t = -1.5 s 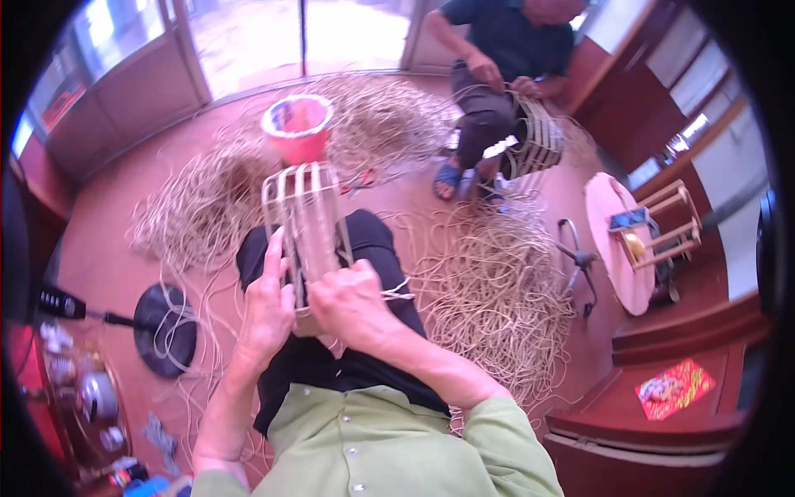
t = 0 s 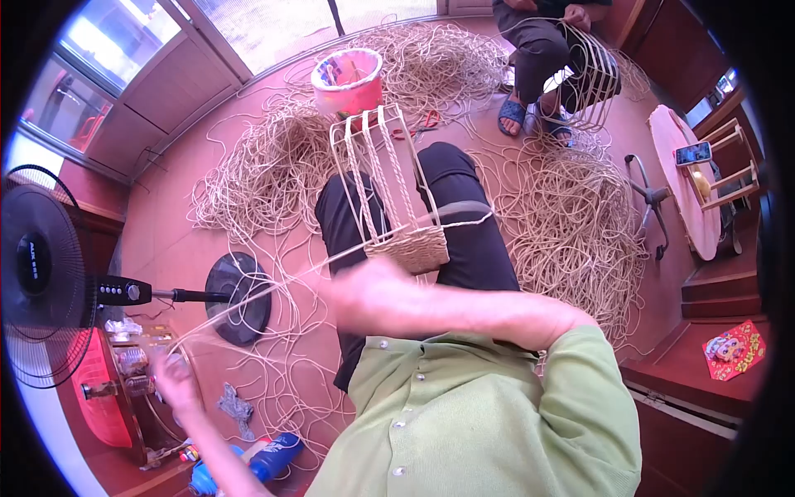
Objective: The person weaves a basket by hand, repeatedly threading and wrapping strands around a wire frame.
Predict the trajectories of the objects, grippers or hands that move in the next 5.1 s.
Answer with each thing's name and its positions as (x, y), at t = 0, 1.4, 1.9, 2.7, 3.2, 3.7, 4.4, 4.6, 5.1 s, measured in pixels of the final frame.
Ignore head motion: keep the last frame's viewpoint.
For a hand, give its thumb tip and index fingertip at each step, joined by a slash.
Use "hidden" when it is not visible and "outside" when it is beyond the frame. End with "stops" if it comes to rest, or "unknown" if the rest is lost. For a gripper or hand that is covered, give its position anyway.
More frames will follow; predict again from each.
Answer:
wire basket frame with woven base: (388, 193) (383, 193) (380, 198) (381, 196) (379, 197) (382, 196) (380, 190) (376, 186) (351, 191)
beige weaving strand: (280, 283) (334, 277) (331, 251) (366, 261) (339, 219) (351, 222) (347, 248) (316, 237) (310, 244)
left hand: (164, 363)/(168, 358) (248, 340)/(247, 335) (356, 265)/(355, 263) (357, 262)/(366, 257) (373, 245)/(374, 232) (393, 266)/(405, 243) (331, 251)/(329, 235) (364, 242)/(360, 213) (300, 242)/(288, 204)
right hand: (344, 315)/(340, 308) (444, 253)/(446, 211) (435, 250)/(429, 220) (427, 254)/(417, 237) (433, 235)/(437, 229) (435, 238)/(437, 234) (417, 255)/(398, 238) (388, 246)/(376, 231) (377, 258)/(377, 253)

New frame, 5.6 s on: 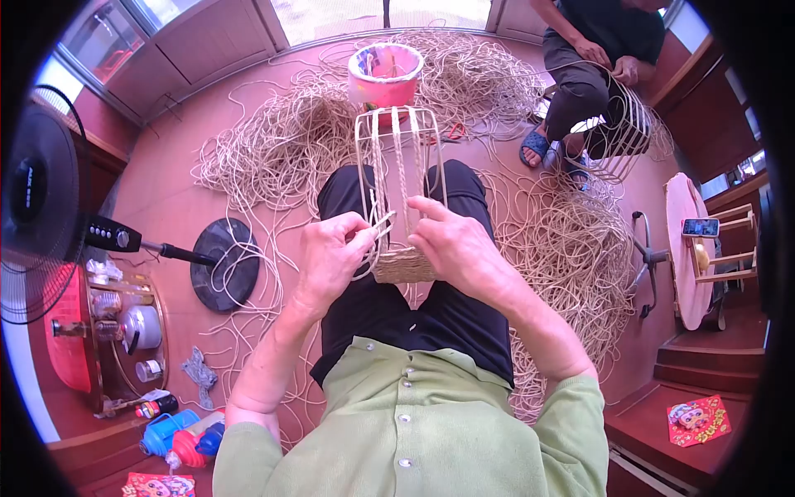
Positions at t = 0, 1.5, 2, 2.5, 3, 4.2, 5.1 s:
wire basket frame with woven base: (400, 193) (403, 196) (407, 197) (397, 195) (402, 194) (440, 195) (425, 185)
beige weaving strand: (379, 226) (484, 243) (510, 273) (511, 290) (507, 276) (445, 308) (450, 309)
left hand: (373, 230)/(370, 231) (366, 243)/(377, 246) (367, 255)/(369, 245) (366, 256)/(349, 250) (383, 261)/(366, 242) (435, 303)/(436, 308) (431, 241)/(425, 230)
right hand: (418, 239)/(426, 238) (471, 272)/(469, 256) (588, 271)/(590, 255) (624, 308)/(633, 302) (576, 271)/(579, 268) (469, 307)/(459, 302) (456, 246)/(441, 246)

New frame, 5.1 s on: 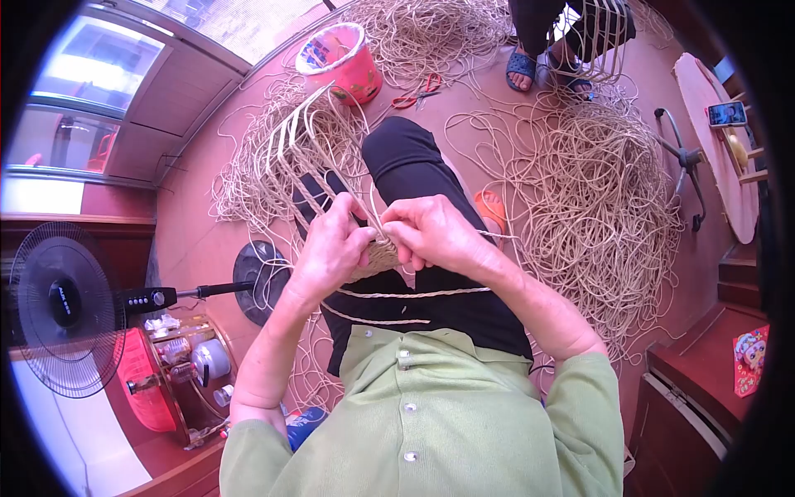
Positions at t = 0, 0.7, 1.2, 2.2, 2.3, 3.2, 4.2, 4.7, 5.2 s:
wire basket frame with woven base: (330, 180) (306, 172) (306, 172) (319, 194) (322, 192) (347, 169) (336, 150) (349, 153) (323, 161)
beige weaving strand: (410, 293) (491, 248) (461, 262) (464, 229) (519, 211) (399, 230) (377, 206) (442, 299) (442, 297)
left hand: (369, 228)/(363, 218) (248, 257)/(282, 264) (166, 285)/(168, 285) (311, 250)/(325, 254) (324, 251)/(337, 252) (360, 252)/(368, 250) (362, 235)/(349, 228) (366, 239)/(352, 233) (377, 214)/(362, 207)
right hand: (394, 226)/(383, 229) (382, 217)/(372, 172) (669, 195)/(683, 181) (553, 215)/(546, 204) (636, 200)/(631, 187) (410, 232)/(419, 230) (378, 187)/(387, 192) (386, 183)/(370, 159) (373, 181)/(356, 150)

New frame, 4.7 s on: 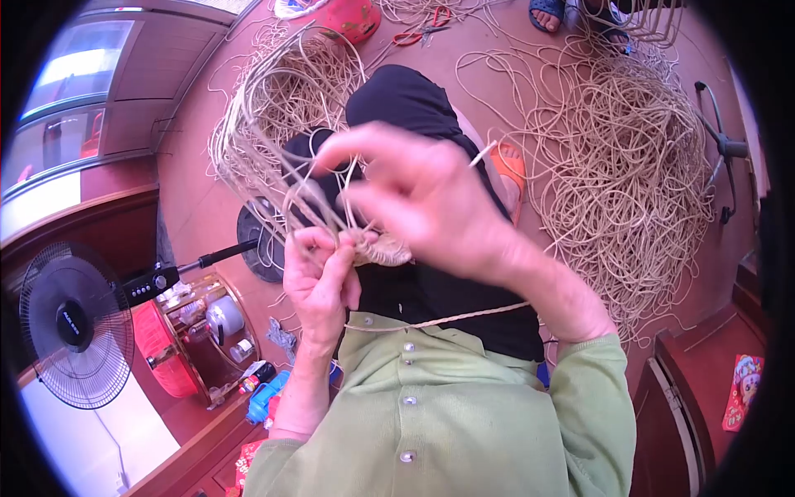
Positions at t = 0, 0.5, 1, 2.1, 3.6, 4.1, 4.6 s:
wire basket frame with woven base: (302, 149) (263, 174) (268, 214) (319, 160) (339, 155) stops
beige weaving strand: (435, 322) (430, 336) (383, 295) (353, 209) (280, 241) (321, 248) (335, 220)
left hand: (344, 246)/(326, 239) (354, 218)/(334, 210) (376, 340)/(392, 335) (323, 220)/(308, 145) (254, 279)/(246, 258) (189, 324)/(189, 315) (235, 328)/(236, 331)
right hand: (356, 191)/(329, 161) (335, 194)/(305, 154) (390, 341)/(373, 314) (378, 217)/(398, 211) (275, 387)/(267, 379) (282, 354)/(279, 349) (404, 285)/(405, 273)

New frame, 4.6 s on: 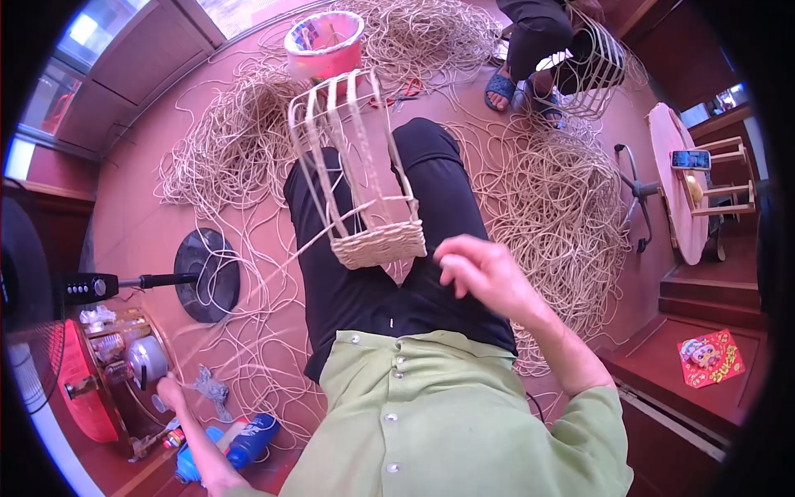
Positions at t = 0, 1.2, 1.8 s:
wire basket frame with woven base: (356, 171) (355, 177) (373, 169)
beige weaving strand: (286, 262) (320, 252) (276, 246)
left hand: (171, 364)/(172, 369) (297, 267)/(302, 252) (290, 272)/(332, 256)
right hand: (439, 265)/(431, 263) (409, 248)/(410, 221) (384, 264)/(368, 242)

